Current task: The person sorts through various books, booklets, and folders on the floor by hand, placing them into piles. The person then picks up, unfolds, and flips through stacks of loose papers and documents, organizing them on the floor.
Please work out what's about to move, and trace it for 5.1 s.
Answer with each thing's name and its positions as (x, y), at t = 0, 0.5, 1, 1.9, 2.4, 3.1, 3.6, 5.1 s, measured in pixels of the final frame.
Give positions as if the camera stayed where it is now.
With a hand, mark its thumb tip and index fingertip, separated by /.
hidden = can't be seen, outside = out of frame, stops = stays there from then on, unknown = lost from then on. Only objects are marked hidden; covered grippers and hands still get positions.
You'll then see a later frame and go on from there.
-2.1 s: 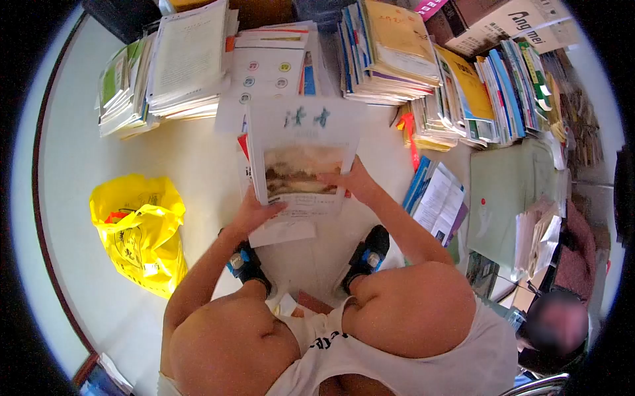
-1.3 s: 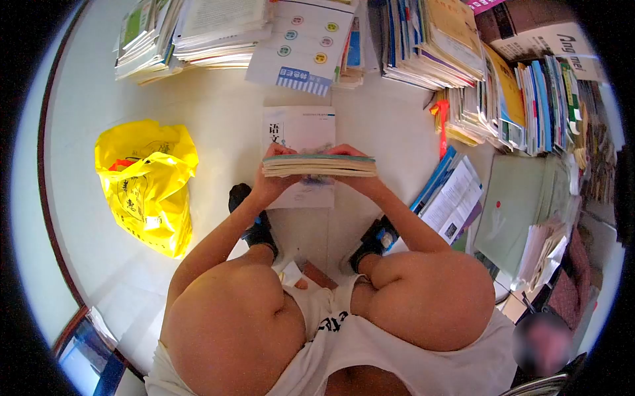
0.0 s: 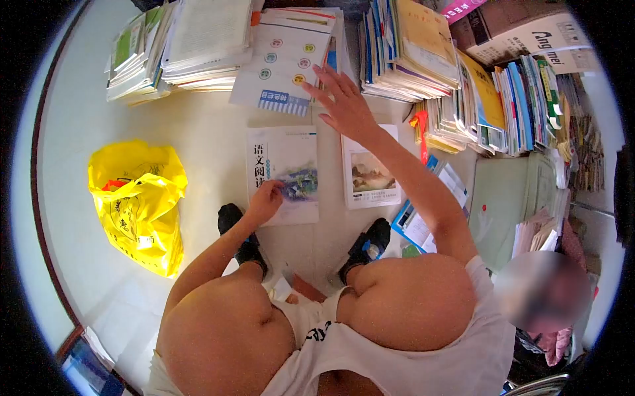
booklet stack with green and white cover: (282, 65) (279, 64) (288, 75) (287, 57) (283, 60) (298, 110) (291, 193) (299, 154)
left hand: (279, 196)/(280, 187) (279, 196)/(281, 188) (281, 188)/(280, 174) (256, 87)/(268, 89) (254, 91)/(261, 95) (284, 132)/(280, 122) (258, 156)/(286, 168) (285, 176)/(278, 160)
right hand: (324, 113)/(308, 85) (311, 83)/(294, 71) (324, 98)/(311, 87) (331, 37)/(325, 45) (298, 58)/(309, 43) (316, 118)/(324, 107) (330, 183)/(334, 165) (316, 174)/(321, 158)

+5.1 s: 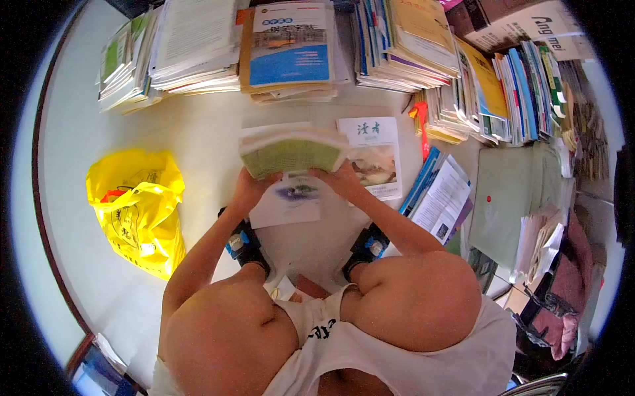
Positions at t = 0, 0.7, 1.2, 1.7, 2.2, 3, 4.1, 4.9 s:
booklet stack with green and white cover: (294, 153) (384, 164) (376, 163) (372, 162) (349, 168) stops
blue and white calligraphy copybook: (290, 44) (290, 44) (290, 44) (290, 44) (290, 44) (282, 39) (275, 177) (368, 162)
left hand: (280, 176)/(272, 161) (356, 189)/(353, 163) (346, 188)/(336, 165) (356, 194)/(352, 166) (297, 192)/(300, 173) (271, 204)/(265, 179) (252, 201)/(246, 186) (347, 178)/(346, 159)
right hand: (312, 173)/(317, 155) (403, 157)/(403, 151) (399, 156)/(405, 154) (393, 159)/(401, 155) (352, 123)/(352, 98) (289, 69)/(283, 57) (286, 219)/(271, 208) (388, 210)/(357, 195)

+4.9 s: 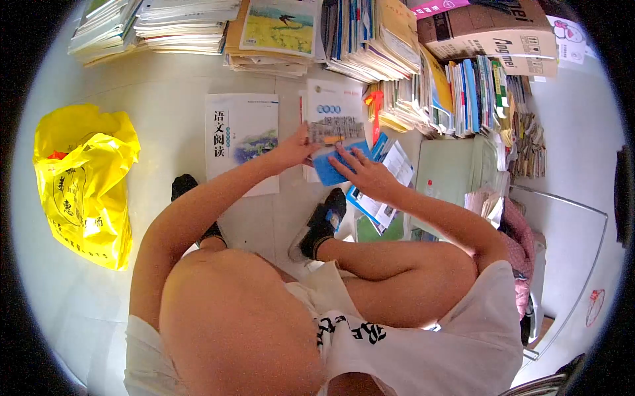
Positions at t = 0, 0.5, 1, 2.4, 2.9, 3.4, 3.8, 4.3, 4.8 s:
magazine with swallow on the cover: (281, 22) (281, 22) (281, 22) (342, 134) (334, 143) stops
stack of tan composition notebooks: hidden hidden hidden (269, 22) (269, 22) (268, 24) (273, 23) (281, 23) (289, 22)
left hand: (321, 144)/(318, 128) (301, 160)/(299, 146) (284, 175)/(286, 160) (335, 137)/(337, 128) (260, 103)/(255, 97) (233, 39)/(233, 44) (249, 35)/(243, 36) (247, 25)/(245, 31) (262, 13)/(261, 12)
right hand: (357, 176)/(332, 159) (341, 175)/(323, 153) (293, 76)/(289, 51) (352, 183)/(340, 160) (346, 127)/(341, 121) (308, 23)/(308, 28) (306, 23)/(309, 29) (312, 25)/(312, 29) (314, 28)/(315, 32)

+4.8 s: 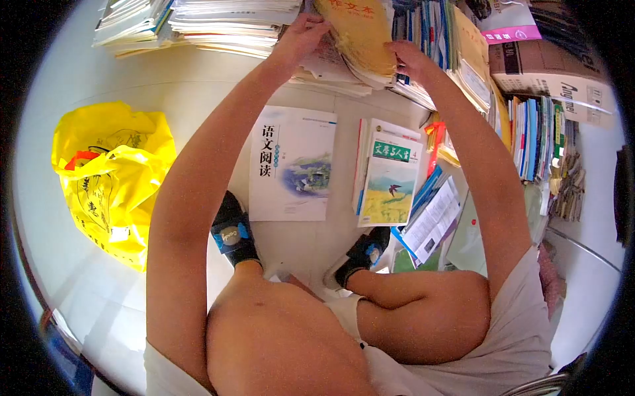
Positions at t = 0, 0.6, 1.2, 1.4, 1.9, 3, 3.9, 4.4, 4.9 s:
stack of tan composition notebooks: (358, 35) (345, 30) (349, 24) (349, 18) (362, 23) (362, 21) (357, 19) (356, 21) (367, 1)
sheaf of loose white papers: (330, 67) (330, 67) (330, 67) (335, 68) (338, 54) (366, 67) (366, 58) (363, 60) (377, 46)
left hand: (329, 23)/(326, 19) (332, 69)/(320, 38) (327, 55)/(319, 50) (332, 50)/(320, 42) (317, 61)/(313, 53) (315, 84)/(313, 79) (331, 99)/(323, 87) (300, 77)/(311, 81) (304, 72)/(310, 78)
right hand: (384, 44)/(383, 48) (346, 70)/(346, 34) (322, 68)/(336, 27) (335, 54)/(345, 30) (374, 20)/(373, 19) (371, 27)/(374, 29) (354, 45)/(360, 50) (353, 46)/(361, 54) (402, 10)/(390, 20)

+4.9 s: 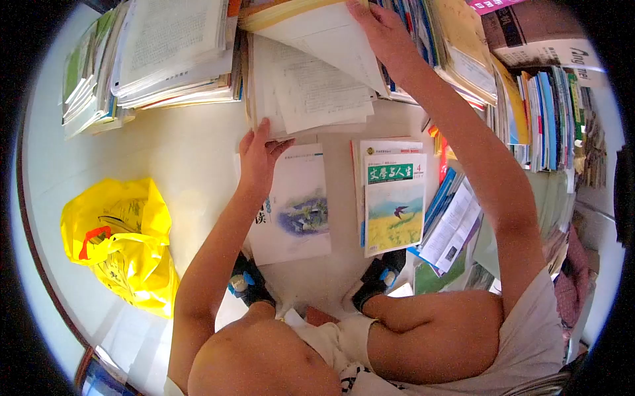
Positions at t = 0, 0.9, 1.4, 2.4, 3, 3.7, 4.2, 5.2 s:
stack of tan composition notebooks: (303, 12) (300, 8) (310, 30) (309, 19) (314, 73) (330, 204) (303, 229) (300, 204)
left hand: (262, 119)/(274, 120) (259, 127)/(249, 122) (268, 97)/(258, 76) (298, 106)/(298, 88) (291, 88)/(286, 71) (298, 242)/(289, 209) (284, 246)/(275, 227) (277, 235)/(268, 221)
right hand: (349, 8)/(343, 24) (350, 3)/(335, 15) (351, 9)/(333, 22) (348, 31)/(356, 30) (394, 51)/(392, 46) (360, 230)/(353, 205) (322, 241)/(318, 230) (325, 217)/(322, 200)

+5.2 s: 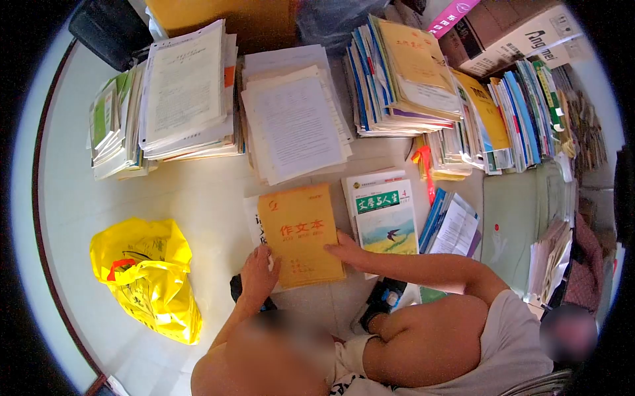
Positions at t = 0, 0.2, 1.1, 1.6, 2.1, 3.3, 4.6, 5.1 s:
stack of tan composition notebooks: (301, 236) (295, 236) (285, 238) (279, 246) (281, 242) (289, 238) (290, 234) (283, 252)
left hand: (282, 263)/(274, 251) (308, 257)/(299, 235) (276, 247)/(277, 242) (252, 255)/(257, 245) (250, 253)/(258, 245) (267, 240)/(259, 227) (262, 254)/(252, 241) (254, 234)/(254, 224)
right hand: (323, 246)/(320, 232) (320, 254)/(322, 236) (330, 253)/(327, 242) (327, 255)/(323, 250) (327, 253)/(323, 248) (330, 250)/(323, 247) (324, 238)/(324, 220) (322, 271)/(317, 266)

